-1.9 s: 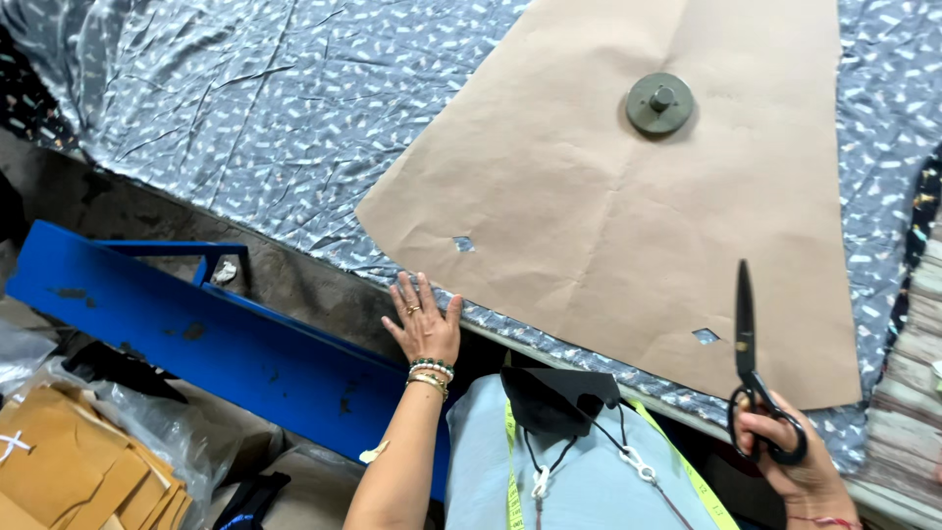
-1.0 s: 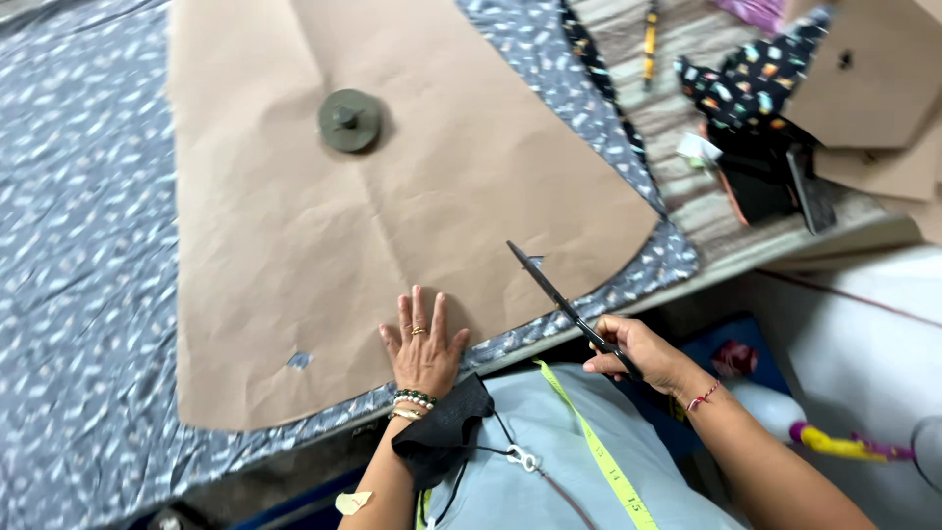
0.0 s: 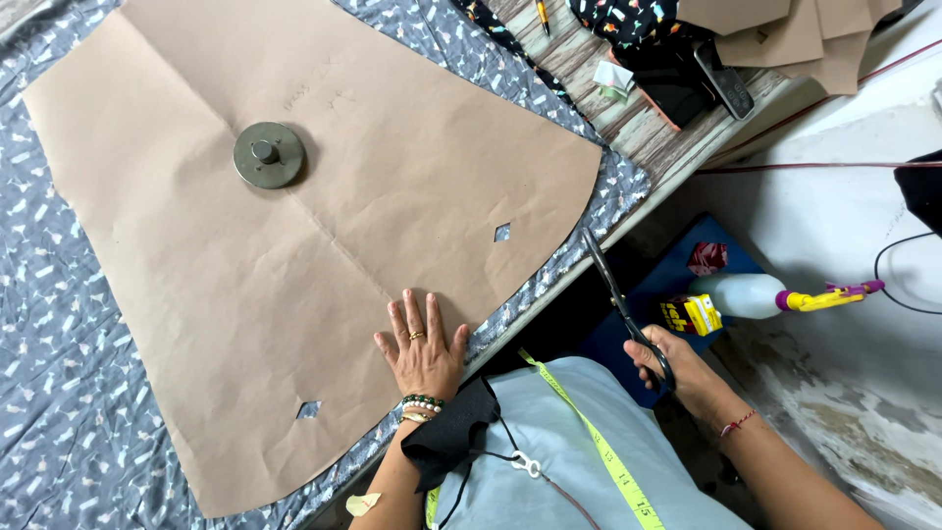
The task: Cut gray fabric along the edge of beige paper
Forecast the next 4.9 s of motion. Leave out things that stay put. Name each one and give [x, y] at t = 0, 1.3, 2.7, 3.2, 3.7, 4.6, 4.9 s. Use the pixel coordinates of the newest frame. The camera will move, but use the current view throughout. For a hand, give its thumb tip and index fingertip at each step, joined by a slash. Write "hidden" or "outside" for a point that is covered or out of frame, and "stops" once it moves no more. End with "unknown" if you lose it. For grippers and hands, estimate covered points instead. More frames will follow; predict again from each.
black tailor's scissors: [626, 314] [709, 88] [660, 88] [657, 93] [654, 92] [654, 101] [650, 113]
left hand: [466, 327]/[431, 297] [651, 219]/[628, 201] [680, 181]/[661, 197] [678, 183]/[666, 203] stops
right hand: [627, 341]/[634, 358] [751, 92]/[752, 76] [705, 71]/[692, 45] [704, 73]/[687, 48] [701, 71]/[685, 46] [697, 86]/[681, 59] [693, 101]/[677, 77]

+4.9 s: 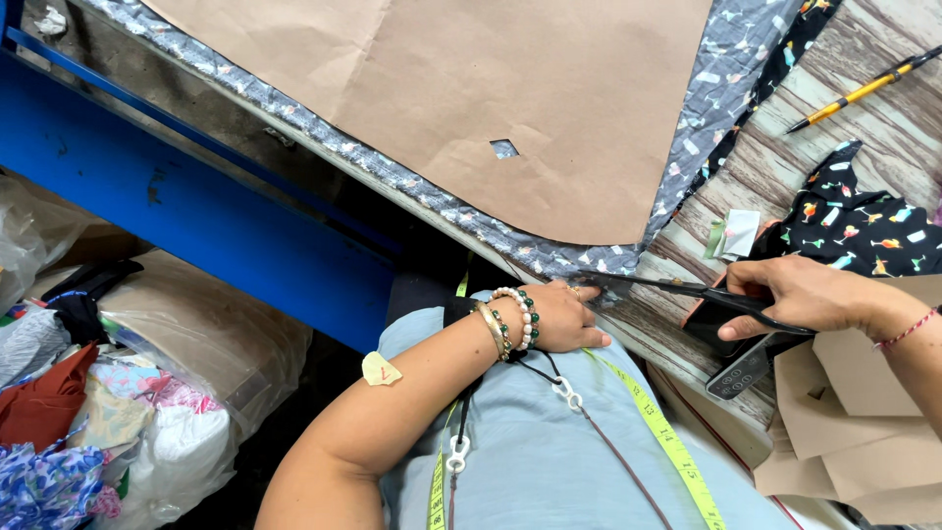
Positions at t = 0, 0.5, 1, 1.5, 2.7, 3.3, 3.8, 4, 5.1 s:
black tailor's scissors: [701, 293] [691, 295] [672, 299] [659, 299] [608, 283] [588, 278] [613, 275] [642, 296] [564, 261]
left hand: [611, 341]/[591, 335] [612, 342]/[587, 338] [613, 342]/[594, 335] [613, 342]/[598, 335] [616, 341]/[595, 327] [618, 344]/[596, 316] [610, 339]/[593, 327] [602, 335]/[588, 324] [491, 277]/[480, 240]
right hand: [723, 337]/[753, 312] [712, 340]/[731, 319] [689, 343]/[722, 318] [672, 343]/[710, 321] [617, 326]/[657, 302] [593, 315]/[627, 300] [628, 316]/[650, 299] [653, 338]/[681, 321] [573, 305]/[599, 290]

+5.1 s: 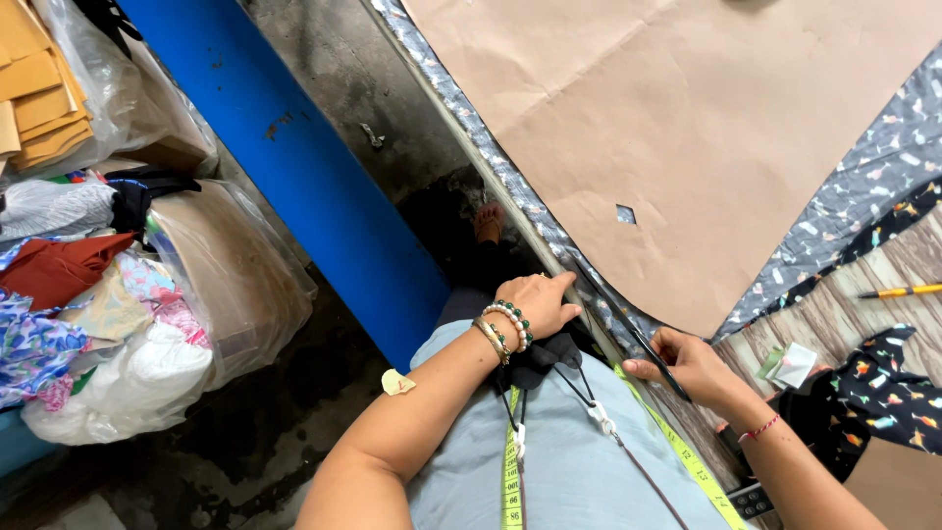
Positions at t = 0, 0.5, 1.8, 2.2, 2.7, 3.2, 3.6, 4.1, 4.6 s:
black tailor's scissors: [630, 327] [621, 315] [587, 272] [576, 253] [562, 233] stops
left hand: [579, 309]/[572, 278] [578, 306]/[570, 279] [571, 294]/[566, 283] [571, 297]/[565, 284] [574, 296]/[581, 287] [512, 195]/[506, 204] [493, 191]/[502, 168] [496, 210]/[501, 172] [500, 217]/[504, 170]
right hand: [627, 368]/[652, 365] [610, 350]/[637, 350] [577, 299]/[604, 300] [565, 280]/[592, 282] [560, 263]/[593, 264] unknown

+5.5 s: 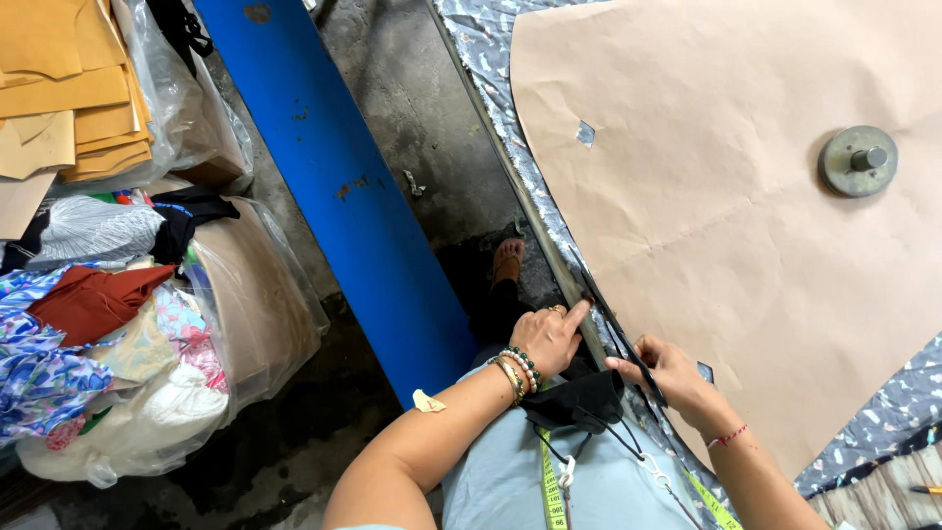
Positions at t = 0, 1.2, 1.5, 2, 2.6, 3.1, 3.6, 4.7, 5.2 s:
black tailor's scissors: [621, 334] [603, 297] [596, 284] [586, 262] [572, 236] [566, 227] [558, 209] [542, 190] [538, 182]
left hand: [579, 337]/[587, 301] [577, 338]/[587, 306] [578, 336]/[579, 312] [580, 328]/[569, 313] [579, 319]/[577, 305] [582, 311]/[593, 295] [586, 310]/[605, 299] [468, 62]/[468, 49] [470, 58]/[467, 48]
right hand: [612, 363]/[635, 369] [593, 322]/[618, 327] [578, 301]/[605, 311] [573, 281]/[599, 289] [558, 264]/[584, 271] [550, 249]/[576, 256] [542, 230]/[567, 238] [525, 222]/[555, 226] [511, 207]/[547, 217]

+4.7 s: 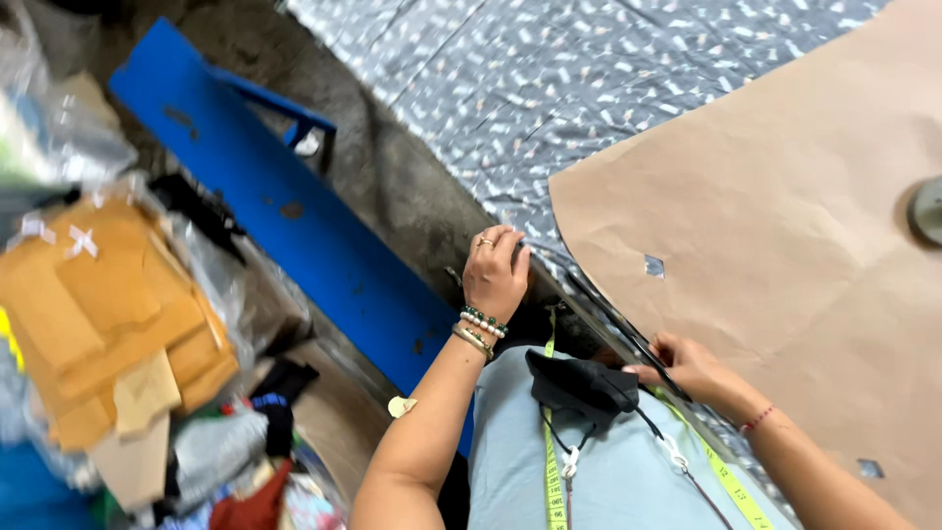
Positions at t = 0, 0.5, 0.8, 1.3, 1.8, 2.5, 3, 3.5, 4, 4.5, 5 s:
black tailor's scissors: [630, 336] [629, 339] [629, 337] [618, 337] [616, 335] [600, 323] [587, 312] [580, 311] [565, 301] [553, 282] [552, 282]
left hand: [525, 253]/[522, 242] [519, 234]/[513, 226] [515, 237]/[507, 226] [524, 240]/[513, 231] [522, 240]/[511, 230] [520, 239]/[508, 230] [517, 242]/[508, 232] [517, 240]/[508, 231] stops
right hand: [628, 377]/[656, 368] [616, 379]/[648, 367] [614, 383]/[646, 372] [612, 377]/[647, 372] [611, 369]/[647, 370] [592, 355]/[624, 360] [579, 352]/[601, 355] [578, 345]/[596, 347] [550, 327]/[568, 335] [534, 311]/[557, 321] [532, 312]/[558, 322]

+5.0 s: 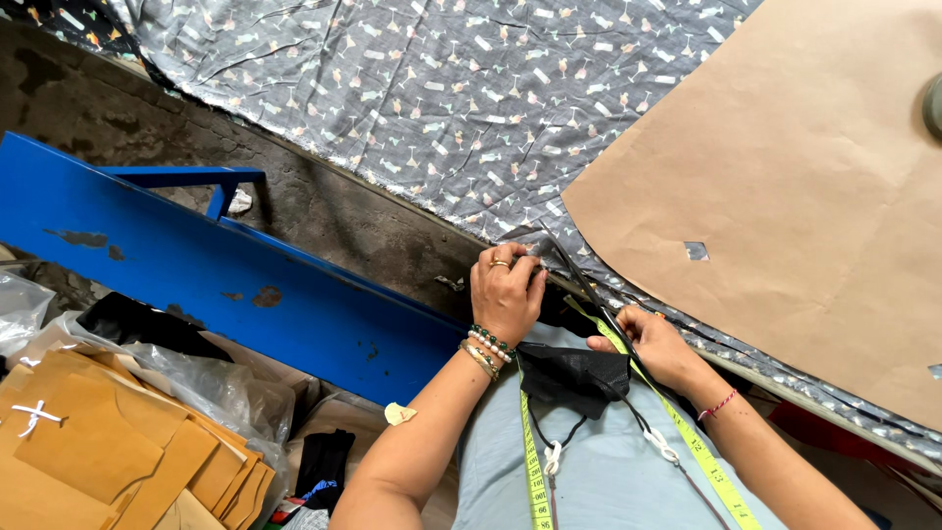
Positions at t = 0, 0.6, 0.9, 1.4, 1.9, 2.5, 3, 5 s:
black tailor's scissors: [596, 302] [590, 291] [589, 290] [585, 283] [617, 311] [742, 393] [828, 430] [587, 267]
left hand: [543, 272]/[536, 266] [540, 272]/[534, 265] [540, 272]/[533, 265] [538, 272]/[533, 265] [539, 271]/[534, 264] [603, 270]/[603, 257] [639, 274]/[642, 262] unknown
right hand: [590, 342]/[616, 341] [584, 336]/[610, 335] [582, 335]/[608, 333] [577, 329]/[603, 326] [633, 361]/[659, 359] [715, 422]/[732, 436] [794, 439]/[806, 469] [555, 303]/[572, 318]

